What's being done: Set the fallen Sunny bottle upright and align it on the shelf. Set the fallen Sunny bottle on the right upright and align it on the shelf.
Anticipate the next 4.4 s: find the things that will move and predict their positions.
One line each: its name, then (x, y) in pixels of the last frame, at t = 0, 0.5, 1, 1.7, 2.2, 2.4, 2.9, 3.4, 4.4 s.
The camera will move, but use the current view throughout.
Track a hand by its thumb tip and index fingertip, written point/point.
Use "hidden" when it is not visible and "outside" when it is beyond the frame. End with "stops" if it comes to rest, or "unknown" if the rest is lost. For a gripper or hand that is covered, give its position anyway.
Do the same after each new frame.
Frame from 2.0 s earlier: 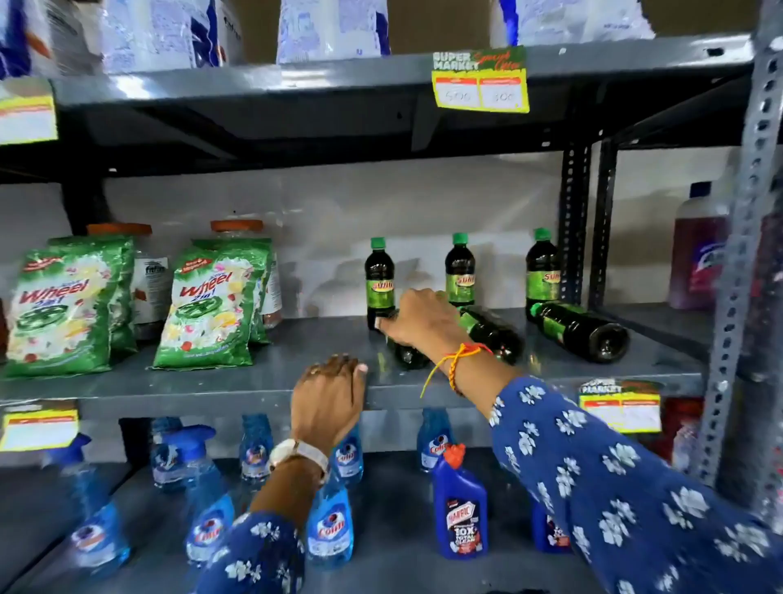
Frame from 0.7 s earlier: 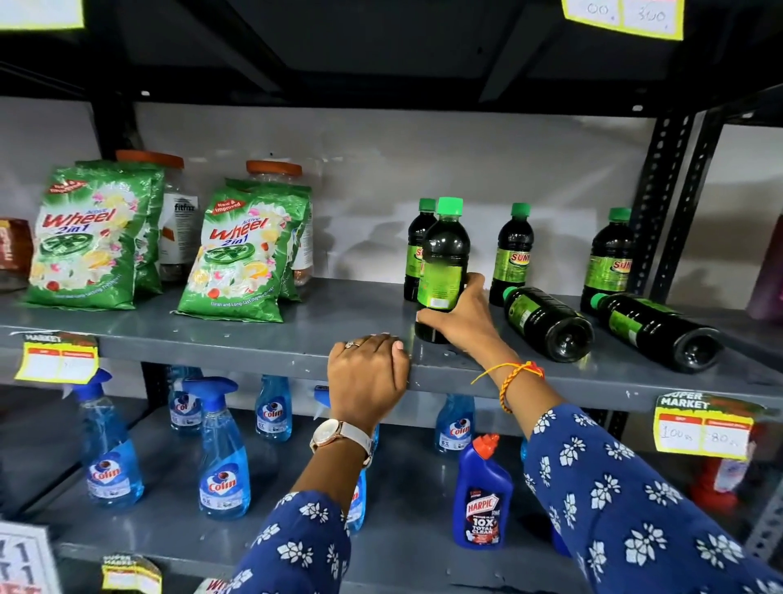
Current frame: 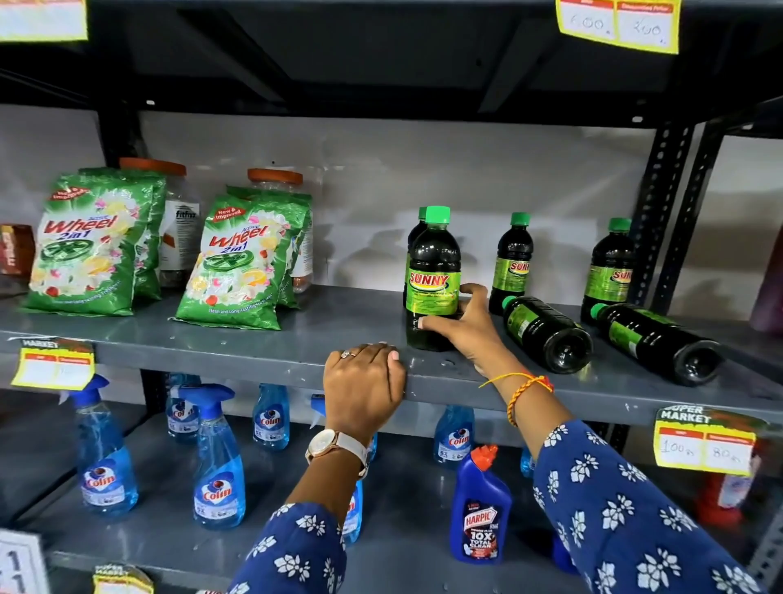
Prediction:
dark Sunny bottle with green cap: (544, 333) (544, 333) (544, 333) (544, 333) (544, 333) (549, 336) (569, 291) stops
left hand: (391, 351)/(388, 361) (390, 351)/(389, 363) (388, 352)/(387, 366) (389, 353)/(386, 371) (533, 382)/(518, 391) (546, 371)/(531, 384) (536, 367)/(527, 382) stops
right hand: (417, 324)/(455, 291) (414, 321)/(439, 299) (423, 335)/(431, 314) (424, 344)/(436, 317) (520, 276)/(556, 284) (505, 317)/(549, 303) (550, 303)/(578, 299) (534, 336)/(564, 309) (549, 337)/(554, 312)

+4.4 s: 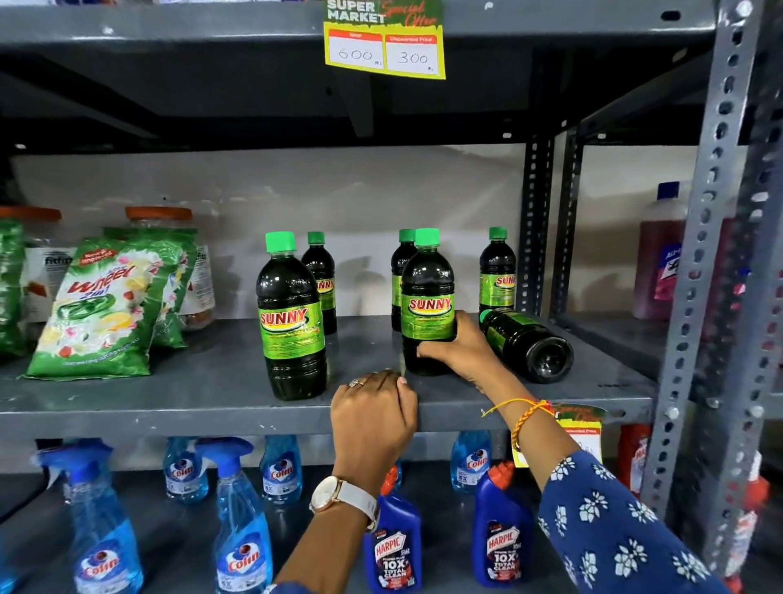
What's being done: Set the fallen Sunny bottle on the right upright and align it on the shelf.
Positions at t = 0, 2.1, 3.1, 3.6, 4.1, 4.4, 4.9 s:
dark Sunny bottle with green cap: (526, 344) (516, 338) (532, 301) (537, 300) (533, 302) (529, 301) (543, 307)
left hand: (397, 382)/(397, 402) (530, 381)/(512, 412) (521, 368)/(491, 389) (523, 368)/(491, 387) (524, 371)/(491, 388) (520, 370)/(490, 389) (519, 372)/(493, 395)
right hand: (411, 351)/(430, 324) (515, 341)/(523, 334) (519, 343)/(545, 313) (535, 344)/(532, 318) (534, 340)/(532, 314) (526, 340)/(533, 312) (541, 346)/(538, 324)

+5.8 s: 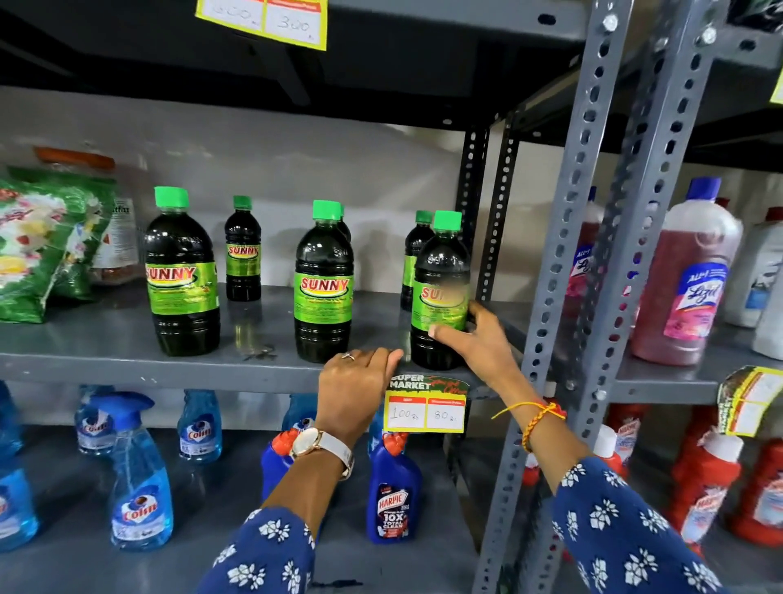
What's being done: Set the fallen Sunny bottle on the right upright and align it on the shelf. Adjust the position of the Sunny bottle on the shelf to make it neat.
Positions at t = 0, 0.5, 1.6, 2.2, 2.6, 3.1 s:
dark Sunny bottle with green cap: (324, 284) (324, 284) (321, 281) (304, 284) (323, 284) (324, 282)
left hand: (394, 340)/(376, 365) (147, 280)/(163, 270) (212, 331)/(167, 310) (216, 302)/(177, 262) (348, 351)/(308, 309) (348, 347)/(304, 311)
right hand: (427, 330)/(438, 308) (335, 314)/(368, 271) (285, 346)/(328, 310) (387, 307)/(465, 262) (419, 359)/(421, 326) (411, 353)/(425, 327)

